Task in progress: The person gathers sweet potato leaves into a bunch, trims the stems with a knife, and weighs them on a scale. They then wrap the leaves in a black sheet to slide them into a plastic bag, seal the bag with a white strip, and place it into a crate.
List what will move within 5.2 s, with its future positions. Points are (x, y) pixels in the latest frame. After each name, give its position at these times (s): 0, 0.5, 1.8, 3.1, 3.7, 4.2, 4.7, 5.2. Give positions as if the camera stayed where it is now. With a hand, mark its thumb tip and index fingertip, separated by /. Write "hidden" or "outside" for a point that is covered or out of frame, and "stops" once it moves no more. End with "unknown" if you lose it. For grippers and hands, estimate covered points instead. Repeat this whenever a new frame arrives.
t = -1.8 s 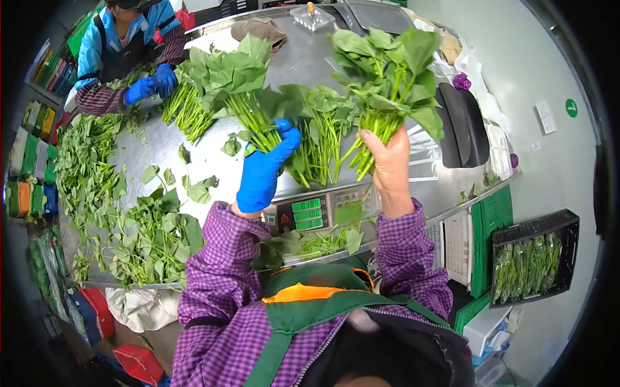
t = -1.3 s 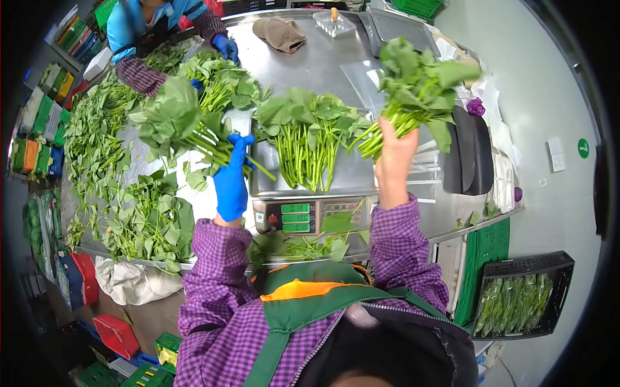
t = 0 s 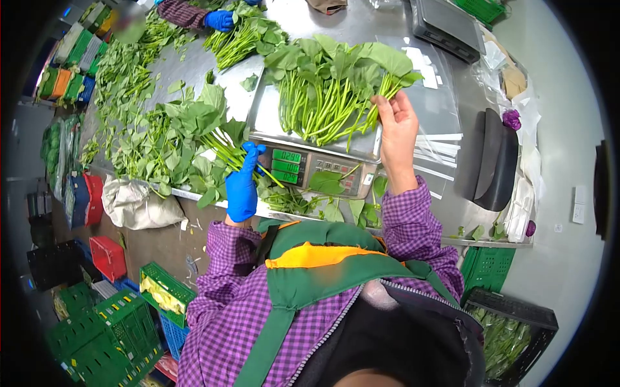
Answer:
small bunch of sweet potato leaves: (213, 128) (216, 117) (264, 75) (203, 138) (259, 93) (305, 81) (257, 66) (207, 88)
black wrapping sheet: (495, 161) (495, 161) (495, 161) (493, 160) (477, 178) (464, 176) stops
left hand: (251, 153)/(253, 147) (253, 155)/(257, 147) (279, 103)/(288, 94) (218, 175)/(220, 163) (241, 133)/(256, 119) (288, 127)/(298, 112) (247, 110)/(246, 92) (210, 121)/(206, 110)
right hand: (379, 99)/(381, 87) (325, 112)/(337, 101) (316, 138)/(315, 135) (481, 180)/(489, 180) (437, 196)/(446, 186) (300, 143)/(299, 138) (304, 133)/(309, 126) (412, 166)/(426, 157)

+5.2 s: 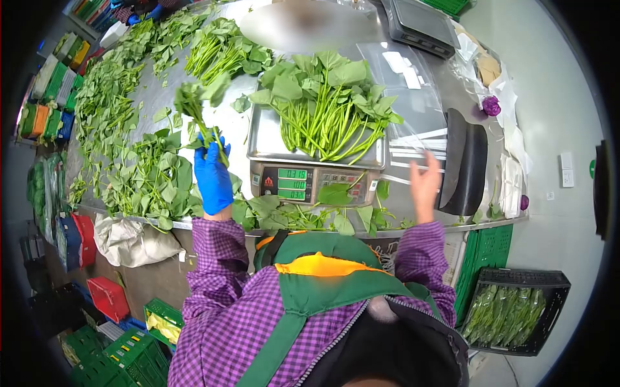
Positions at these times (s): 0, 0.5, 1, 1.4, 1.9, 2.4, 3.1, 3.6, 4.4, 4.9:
large bunch of sweet potato leaves: (327, 104) (327, 104) (327, 94) (350, 81) (460, 167) (412, 211) (414, 217) (423, 220) (445, 216) (451, 210)
small bunch of sweet potato leaves: (201, 111) (212, 115) (222, 115) stops
left hand: (213, 144)/(206, 133) (215, 137)/(198, 136) (312, 105)/(296, 93) (340, 104)/(334, 91) (438, 182)/(432, 168) (377, 243)/(376, 235) (398, 184)/(403, 162) (388, 170)/(388, 160) (418, 190)/(416, 178) (407, 247)/(402, 240)
right hand: (413, 165)/(424, 154) (437, 181)/(446, 170) (352, 125)/(352, 122) (336, 117)/(344, 103) (420, 197)/(428, 177) (404, 249)/(397, 225) (402, 253)/(397, 229) (408, 255)/(405, 232) (425, 247)/(422, 229) (426, 245)/(424, 225)

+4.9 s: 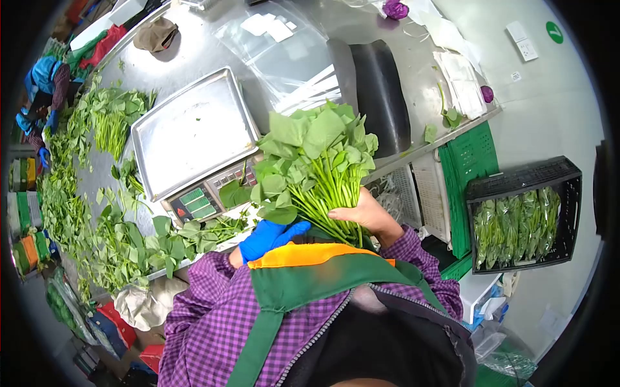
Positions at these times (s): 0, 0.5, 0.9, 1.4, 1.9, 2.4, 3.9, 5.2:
large bunch of sweet potato leaves: (320, 169) (394, 67) (368, 88) (361, 90) (360, 89) (360, 90) stops
left hand: (306, 226)/(307, 216) (381, 107)/(382, 100) (357, 109)/(347, 97) (351, 113)/(338, 99) (354, 122)/(327, 93) (347, 122)/(330, 110) (356, 128)/(353, 127) (339, 139)/(331, 136)
right hand: (332, 213)/(324, 190) (387, 114)/(407, 86) (380, 119)/(390, 103) (385, 102)/(385, 87) (373, 107)/(379, 84) (378, 107)/(383, 86) (379, 108)/(384, 88) (388, 114)/(397, 99)

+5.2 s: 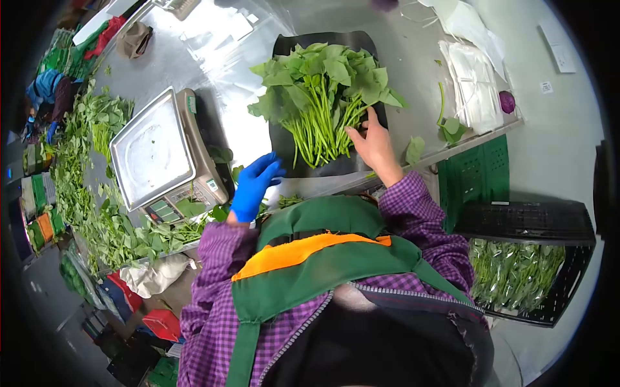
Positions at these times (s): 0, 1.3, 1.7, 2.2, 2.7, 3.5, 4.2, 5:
large bunch of sweet potato leaves: (322, 102) (354, 99) (348, 105) (340, 119) (388, 161) (372, 179) (360, 169) (300, 165)
black wrapping sheet: (327, 111) (347, 110) (341, 121) (329, 131) (354, 167) (339, 180) (330, 175) (290, 175)
clear plastic bag: hidden hidden hidden (223, 56) (223, 56) (284, 84) (302, 113) (262, 148)
left hand: (275, 167)/(274, 158) (335, 138)/(338, 99) (317, 138)/(321, 108) (329, 153)/(336, 149) (341, 177)/(342, 173) (309, 107)/(311, 102) (308, 147)/(282, 119) (272, 152)/(270, 147)
right hand: (350, 130)/(368, 108) (343, 133)/(345, 126) (357, 119)/(349, 91) (360, 129)/(342, 86) (360, 217)/(383, 177) (354, 226)/(371, 193) (333, 206)/(360, 172) (330, 172)/(336, 170)

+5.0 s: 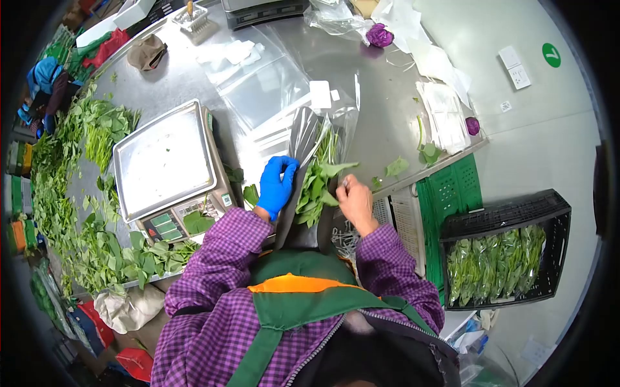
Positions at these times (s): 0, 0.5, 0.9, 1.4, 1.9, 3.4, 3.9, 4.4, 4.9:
large bunch of sweet potato leaves: (318, 179) (332, 183) (324, 166) (333, 143) (339, 146) (325, 181) (294, 259) (229, 344) (208, 385)
black wrapping sheet: (308, 189) (315, 179) (314, 175) (324, 169) (355, 158) (529, 54) (353, 68) stops
clear plastic bag: (325, 140) (334, 136) (329, 145) (354, 148) (350, 143) (342, 169) (313, 254) (230, 339) (207, 380)
left hand: (295, 166)/(293, 162) (303, 186)/(304, 178) (300, 175)/(302, 164) (289, 100)/(288, 79) (303, 182)/(294, 101) (322, 179)/(321, 151) (293, 254)/(286, 241) (261, 331)/(251, 324) (207, 367)/(201, 369)
right hand: (342, 186)/(345, 185) (342, 209)/(344, 204) (341, 196)/(347, 194) (401, 133)/(396, 141) (443, 129)/(439, 126) unknown

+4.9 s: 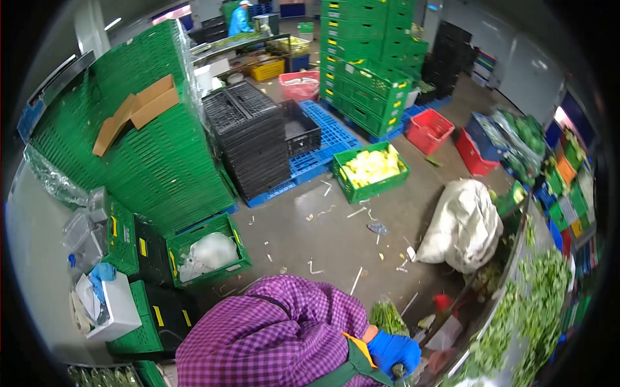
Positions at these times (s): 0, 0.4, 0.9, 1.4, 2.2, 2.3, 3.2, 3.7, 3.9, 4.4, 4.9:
large bunch of sweet potato leaves: (387, 321) (451, 257) (484, 213) (500, 186) (474, 140) (480, 147) (513, 252) (525, 269) (525, 269) (519, 272) (524, 265)
clear plastic bag: (387, 324) (449, 270) (479, 229) (495, 202) (470, 158) (471, 167) (494, 263) (502, 285) (498, 283) (498, 277) (504, 275)
left hand: (386, 383)/(397, 377) (441, 302)/(456, 289) (488, 219)/(492, 210) (488, 183)/(488, 196) (469, 140)/(469, 147) (471, 150)/(470, 155) (509, 245)/(507, 252) (500, 258)/(494, 262) (503, 259)/(495, 261) (497, 252)/(494, 253) (497, 250)/(494, 252)

